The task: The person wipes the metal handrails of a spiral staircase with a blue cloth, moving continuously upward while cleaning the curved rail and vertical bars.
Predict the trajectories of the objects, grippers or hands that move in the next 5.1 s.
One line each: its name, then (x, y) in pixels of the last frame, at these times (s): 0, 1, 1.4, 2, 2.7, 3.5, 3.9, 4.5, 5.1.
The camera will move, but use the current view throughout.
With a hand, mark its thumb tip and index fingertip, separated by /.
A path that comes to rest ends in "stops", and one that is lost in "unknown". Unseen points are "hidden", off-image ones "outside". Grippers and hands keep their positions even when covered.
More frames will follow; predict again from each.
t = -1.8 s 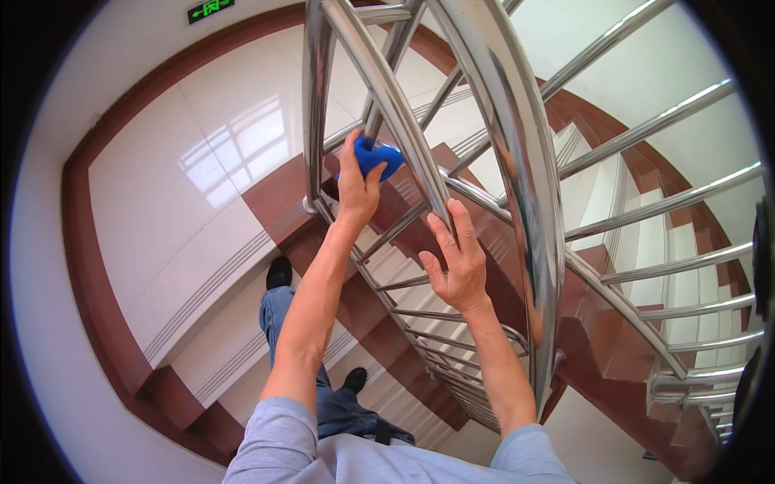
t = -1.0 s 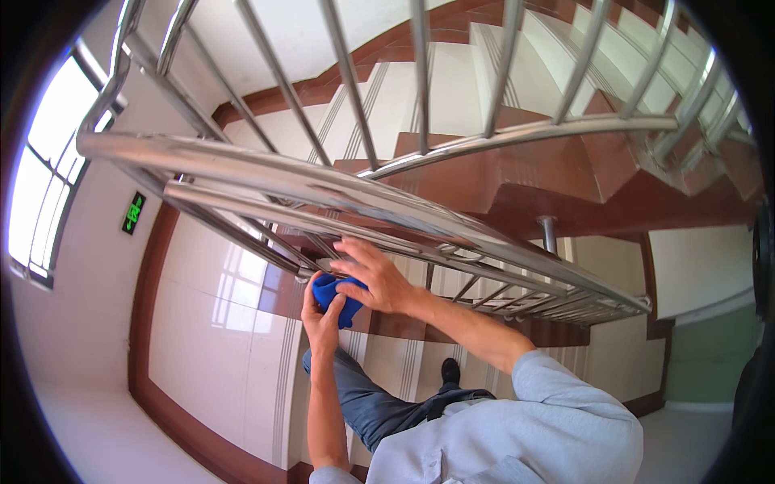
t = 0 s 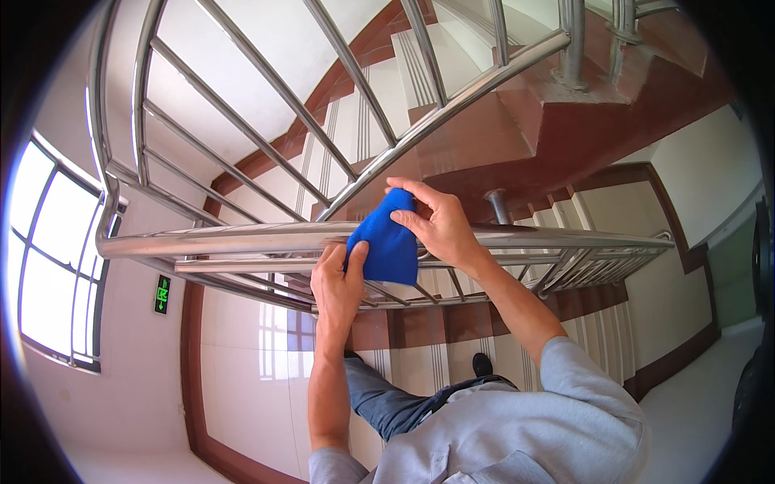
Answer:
blue cleaning cloth: (386, 240) (390, 259) (382, 277) (366, 276) (381, 294) (388, 231) (485, 234) (468, 235) (451, 268)
left hand: (361, 246)/(353, 263) (368, 237)/(361, 230) (359, 262)/(361, 258) (350, 276)/(348, 261) (357, 254)/(351, 253) (339, 210)/(338, 209) (387, 222)/(385, 219) (397, 232)/(397, 223) (403, 296)/(404, 284)
right hand: (391, 219)/(387, 183) (380, 234)/(387, 223) (405, 249)/(395, 235) (389, 266)/(383, 258) (374, 287)/(371, 256) (366, 251)/(361, 218) (467, 260)/(471, 224) (454, 261)/(451, 237) (425, 274)/(428, 251)

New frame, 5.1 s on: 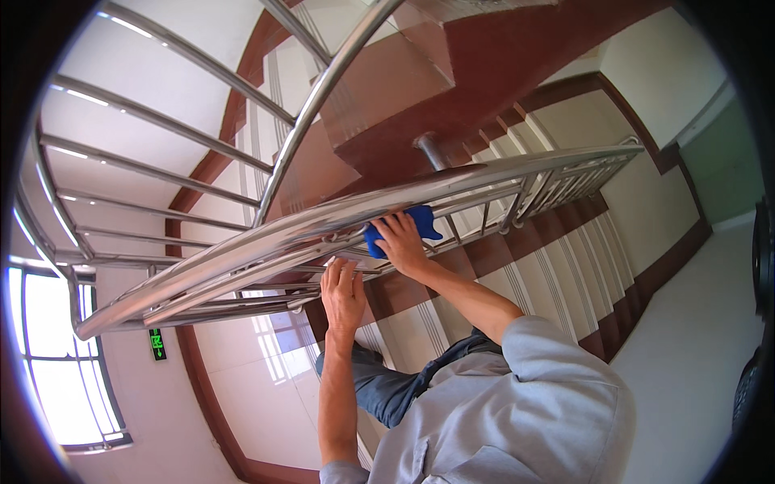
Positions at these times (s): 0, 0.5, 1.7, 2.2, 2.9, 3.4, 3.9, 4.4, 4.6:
blue cleaning cloth: (403, 229) (438, 216) (457, 214) (425, 221) (396, 284) (384, 307) (354, 295) (305, 265) (306, 262)
left hand: (358, 275)/(355, 263) (399, 265)/(389, 231) (422, 261)/(402, 220) (389, 293)/(375, 273) (390, 297)/(374, 287) (384, 305)/(376, 296) (352, 302)/(340, 294) (316, 265)/(300, 273) (319, 261)/(290, 261)
right hand: (378, 242)/(374, 219) (428, 230)/(420, 204) (443, 224)/(439, 201) (411, 232)/(400, 214) (407, 283)/(399, 267) (390, 299)/(367, 275) (360, 289)/(352, 282) (318, 266)/(309, 258) (321, 262)/(312, 253)

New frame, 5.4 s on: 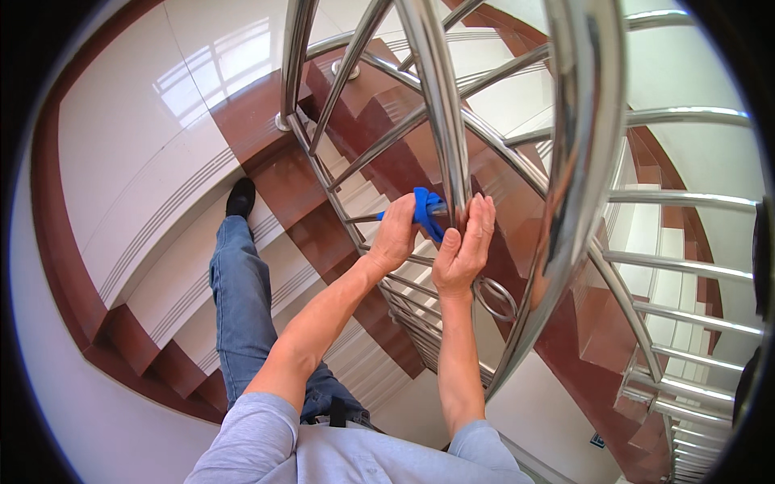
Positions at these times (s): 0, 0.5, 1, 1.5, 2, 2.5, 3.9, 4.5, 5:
blue cleaning cloth: (424, 213) (391, 222) (381, 139) (390, 146) (358, 175) (355, 220) (425, 222) (437, 234) (444, 244)
left hand: (417, 225)/(422, 196) (383, 226)/(390, 211) (374, 167)/(360, 132) (397, 157)/(396, 127) (353, 180)/(358, 165) (350, 228)/(352, 207) (426, 223)/(448, 211) (439, 232)/(463, 221) (446, 237)/(475, 230)
right hand: (449, 227)/(475, 199) (445, 240)/(487, 209) (438, 229)/(477, 202) (439, 235)/(482, 206) (440, 246)/(489, 217) (434, 232)/(467, 200) (509, 323)/(522, 316) (518, 333)/(526, 319) (516, 339)/(528, 320)

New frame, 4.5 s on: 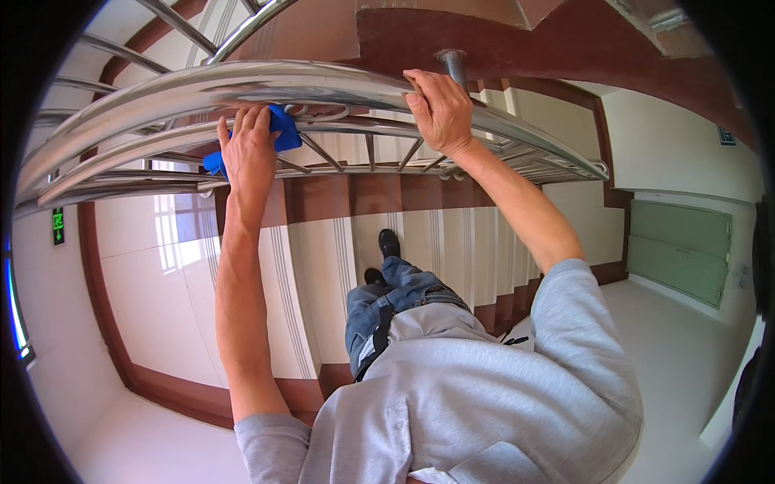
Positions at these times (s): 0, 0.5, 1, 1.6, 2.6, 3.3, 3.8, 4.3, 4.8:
blue cleaning cloth: (266, 136) (273, 134) (271, 130) (336, 272) (349, 131) (353, 129) (348, 134) (353, 133) (372, 128)
left hand: (267, 132)/(266, 108) (268, 129)/(271, 101) (263, 135)/(261, 106) (326, 270)/(309, 271) (350, 136)/(331, 132) (359, 131)/(343, 128) (352, 133)/(337, 133) (356, 132)/(340, 134) (371, 129)/(355, 121)
right hand: (406, 93)/(408, 74) (415, 98)/(418, 71) (409, 96)/(412, 67) (354, 86)/(355, 51) (449, 163)/(445, 158) (418, 149)/(414, 138) (413, 149)/(413, 142) (416, 146)/(412, 137) (433, 127)/(426, 113)

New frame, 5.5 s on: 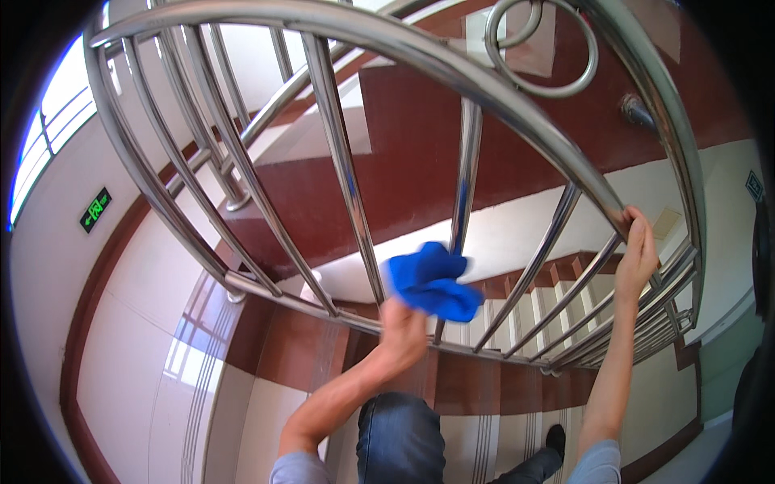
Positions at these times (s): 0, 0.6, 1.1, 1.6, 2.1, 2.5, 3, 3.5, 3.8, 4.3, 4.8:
blue cleaning cloth: (432, 282) (364, 132) (393, 309) (339, 312) (248, 145) (288, 225) (330, 308) (426, 248) (456, 246) (439, 333) (461, 331)
left hand: (423, 294)/(435, 275) (341, 107)/(336, 103) (390, 311)/(378, 292) (339, 317)/(330, 299) (235, 126)/(219, 116) (285, 219)/(255, 204) (328, 307)/(321, 302) (420, 263)/(421, 238) (457, 246)/(441, 215) (438, 334)/(433, 318) (459, 340)/(459, 330)
right hand: (635, 224)/(628, 211) (412, 276)/(417, 239) (415, 320)/(418, 299) (400, 329)/(400, 310) (387, 344)/(387, 326) (350, 326)/(354, 283) (364, 334)/(370, 301) (476, 343)/(473, 319) (485, 348)/(483, 328) (464, 357)/(465, 344) (469, 352)/(474, 338)

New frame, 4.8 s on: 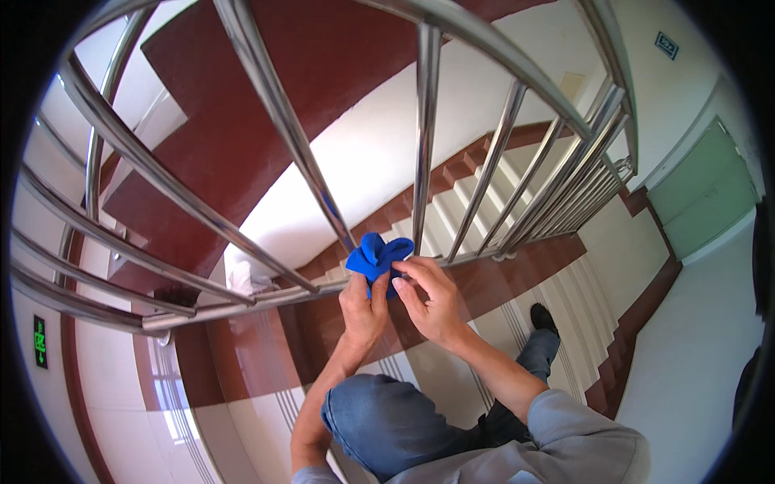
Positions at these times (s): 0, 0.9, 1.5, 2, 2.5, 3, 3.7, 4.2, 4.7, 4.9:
blue cleaning cloth: (379, 260) (403, 120) (406, 226) (413, 252) (461, 221) (483, 137) (459, 199) (451, 244) (451, 265) (459, 257)
left hand: (383, 270)/(378, 259) (409, 204)/(370, 144) (410, 226)/(392, 167) (430, 225)/(414, 163) (427, 233)/(436, 172) (443, 246)/(454, 189) (430, 248)/(436, 184) (429, 243)/(443, 183) (432, 248)/(449, 186) (449, 263)/(467, 201)
right hand: (398, 281)/(396, 262) (405, 152)/(409, 115) (402, 254)/(404, 228) (402, 283)/(404, 255) (444, 264)/(468, 226) (460, 164)/(492, 120) (437, 222)/(461, 191) (429, 264)/(446, 237) (429, 282)/(445, 258) (443, 278)/(463, 251)

